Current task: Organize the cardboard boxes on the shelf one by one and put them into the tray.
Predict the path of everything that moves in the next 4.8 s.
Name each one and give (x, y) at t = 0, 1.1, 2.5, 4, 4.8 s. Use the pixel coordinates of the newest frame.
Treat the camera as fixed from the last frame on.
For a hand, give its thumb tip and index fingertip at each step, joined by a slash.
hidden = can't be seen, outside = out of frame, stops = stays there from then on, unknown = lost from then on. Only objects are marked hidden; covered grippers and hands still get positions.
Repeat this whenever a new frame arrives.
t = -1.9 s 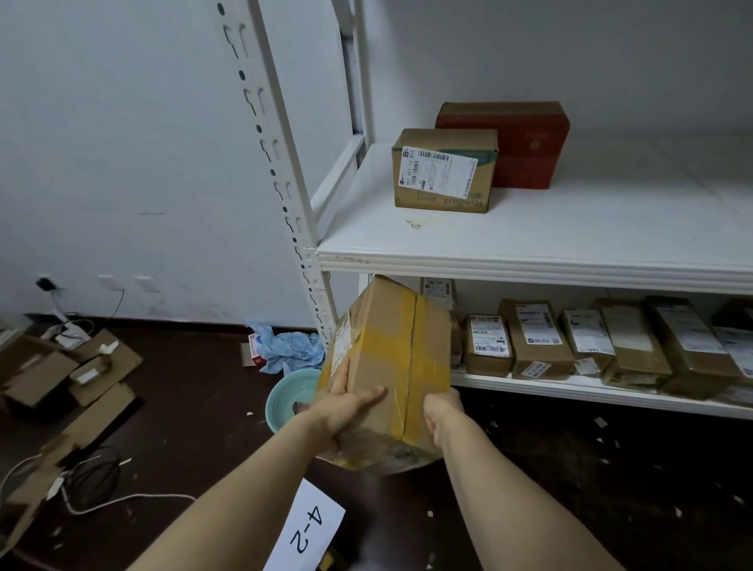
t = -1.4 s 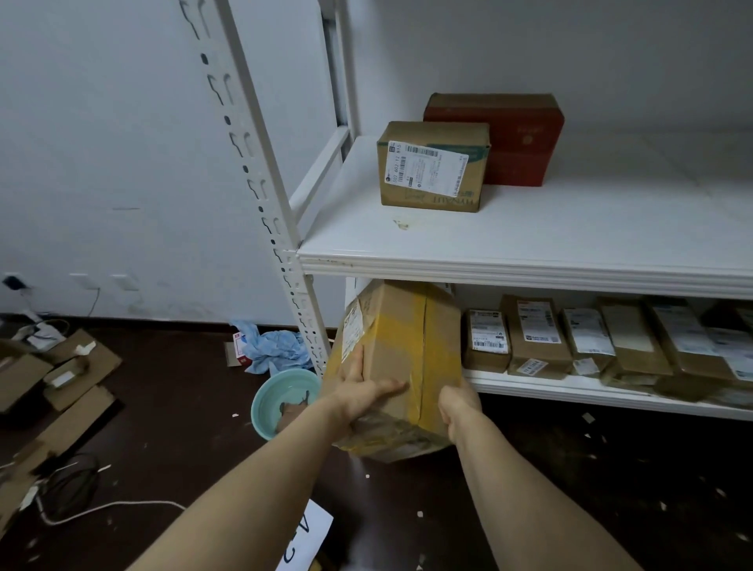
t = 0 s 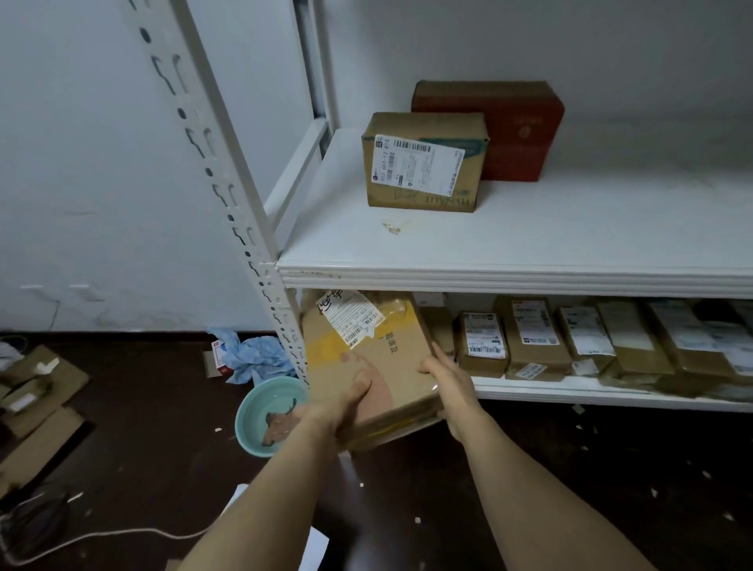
large cardboard box with yellow tape: (371, 365) (356, 341) (356, 331) (381, 330) (381, 330)
left hand: (374, 378)/(330, 406) (348, 376)/(337, 374) (387, 354)/(415, 320) (462, 375)/(469, 309) (381, 165)/(358, 150)
right hand: (413, 365)/(423, 338) (401, 372)/(402, 370) (434, 350)/(435, 326) (479, 367)/(475, 337) (465, 166)/(489, 110)

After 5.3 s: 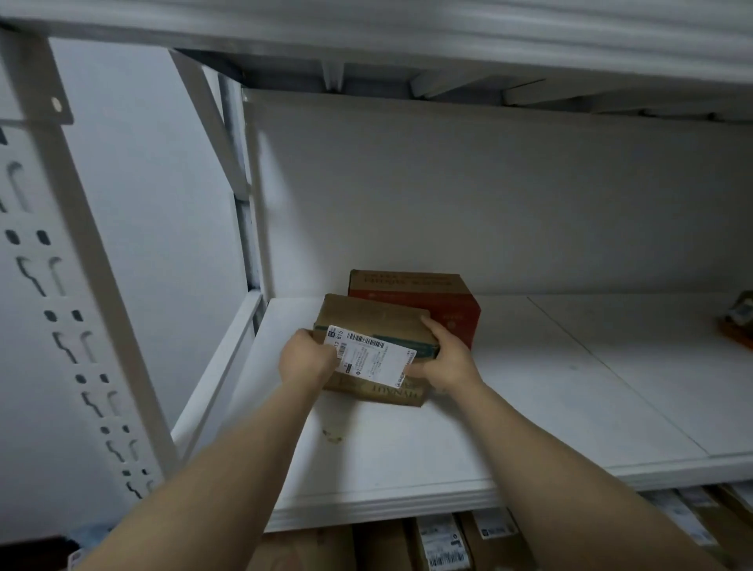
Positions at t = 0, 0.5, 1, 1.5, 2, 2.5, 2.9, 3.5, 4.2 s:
HYNAUT cardboard box with teal stripe: (374, 350) (491, 360) (569, 378) (591, 399) (693, 349) outside outside outside outside
left hand: (318, 350)/(319, 345) (445, 334)/(440, 331) (554, 353)/(538, 326) (578, 345)/(551, 371) (696, 338)/(681, 340) outside outside outside outside
right hand: (402, 374)/(422, 317) (546, 375)/(565, 346) (642, 380)/(621, 381) (678, 396)/(644, 415) outside outside outside outside outside

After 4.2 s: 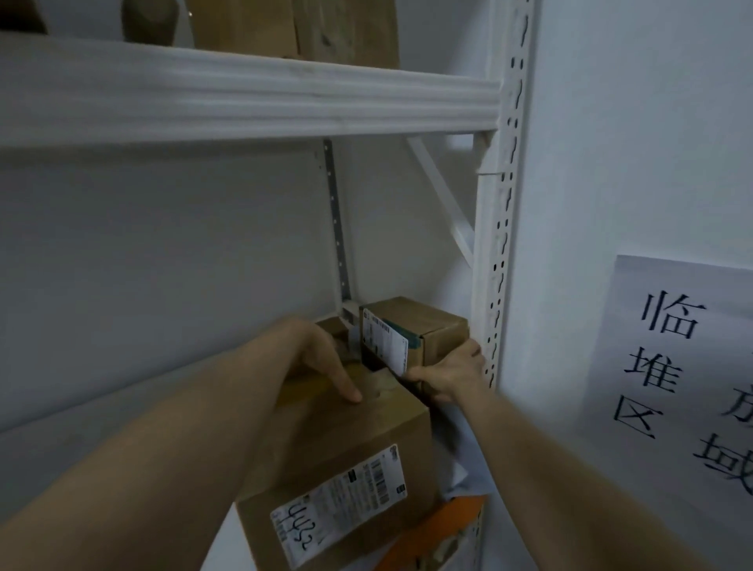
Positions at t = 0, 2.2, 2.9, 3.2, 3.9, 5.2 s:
HYNAUT cardboard box with teal stripe: (412, 338) hidden hidden hidden hidden (357, 346)
right hand: (410, 372)/(472, 344) outside outside outside unknown

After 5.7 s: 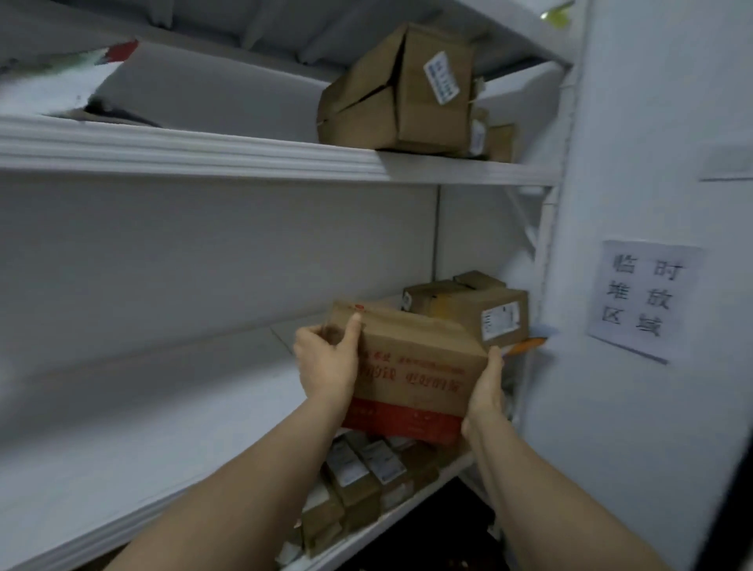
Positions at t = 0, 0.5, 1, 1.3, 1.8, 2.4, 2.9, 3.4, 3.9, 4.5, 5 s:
red and brown printed box: (408, 373) (566, 364) (590, 266) (532, 246) (458, 249) (438, 260) (434, 265) (467, 252) stops
left hand: (357, 312)/(325, 327) (521, 293)/(503, 291) (534, 232)/(526, 237) (504, 235)/(485, 223) (443, 243)/(428, 230) (425, 257)/(409, 248) (430, 263)/(411, 255) (488, 238)/(469, 222) (536, 168)/(529, 150) (521, 136)/(473, 121) (517, 149)/(454, 133)
right hand: (493, 343)/(464, 356) (687, 382)/(621, 368) (685, 245)/(649, 253) (610, 216)/(580, 228) (505, 233)/(498, 231) (476, 247)/(476, 242) (473, 248)/(479, 245) (507, 234)/(500, 227) (541, 172)/(540, 162) (535, 128)/(523, 133) (539, 127)/(525, 129)

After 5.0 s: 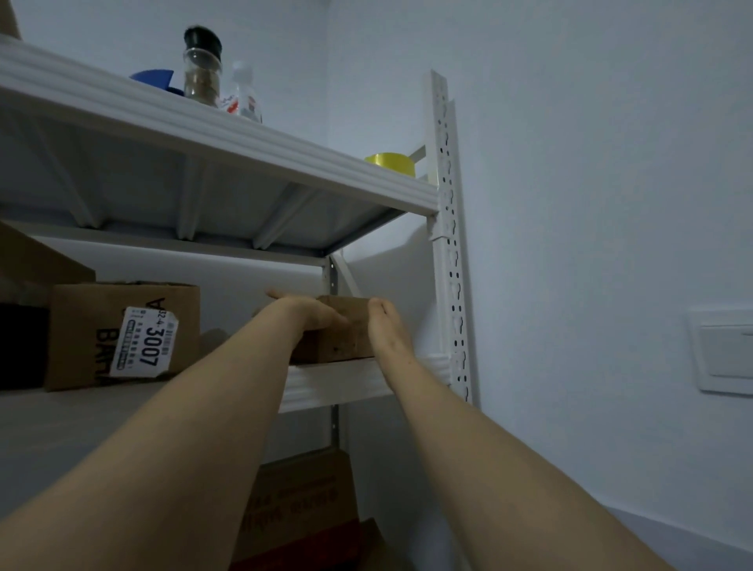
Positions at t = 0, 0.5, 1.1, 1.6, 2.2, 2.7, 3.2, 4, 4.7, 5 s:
small plain taped cardboard box: (339, 330) (331, 327) (427, 306) (593, 475) outside outside outside outside outside outside
left hand: (358, 332)/(278, 306) (301, 290)/(311, 306) (448, 298)/(391, 270) outside/(485, 392) outside/(456, 570) outside outside outside outside outside/(355, 543)
right hand: (375, 298)/(365, 300) (351, 283)/(349, 286) (448, 308)/(450, 316) (619, 472)/(587, 477) outside outside outside outside outside outside

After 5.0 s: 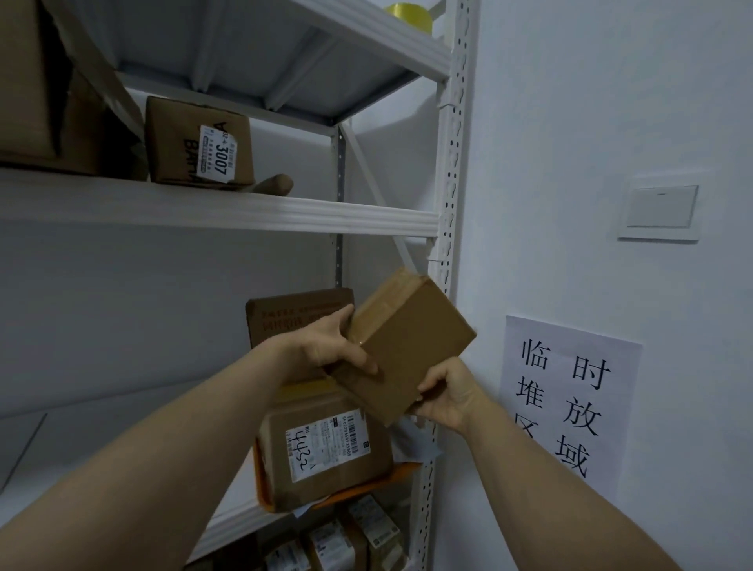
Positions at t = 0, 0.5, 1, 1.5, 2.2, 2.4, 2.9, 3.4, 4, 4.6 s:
small plain taped cardboard box: (402, 345) (319, 324) (305, 347) (306, 352) (299, 354) stops
BAHA cardboard box with 3007 label: (200, 144) (200, 144) (200, 144) (200, 144) (200, 144) (201, 140) (203, 135) (393, 125) (455, 330) (383, 373)
left hand: (380, 371)/(361, 310) (310, 322)/(285, 285) (295, 340)/(281, 317) (280, 337)/(278, 305) (208, 154)/(188, 109) (151, 117)/(139, 113) (135, 121)/(160, 141) (292, 146)/(276, 136) (493, 302)/(438, 325) (370, 345)/(357, 366)
right hand: (419, 393)/(408, 365) (350, 321)/(353, 311) (329, 354)/(343, 344) (336, 352)/(347, 335) (259, 176)/(274, 148) (192, 153)/(256, 110) (165, 137)/(255, 77) (394, 149)/(447, 154) (469, 391)/(525, 334) (407, 362)/(386, 381)

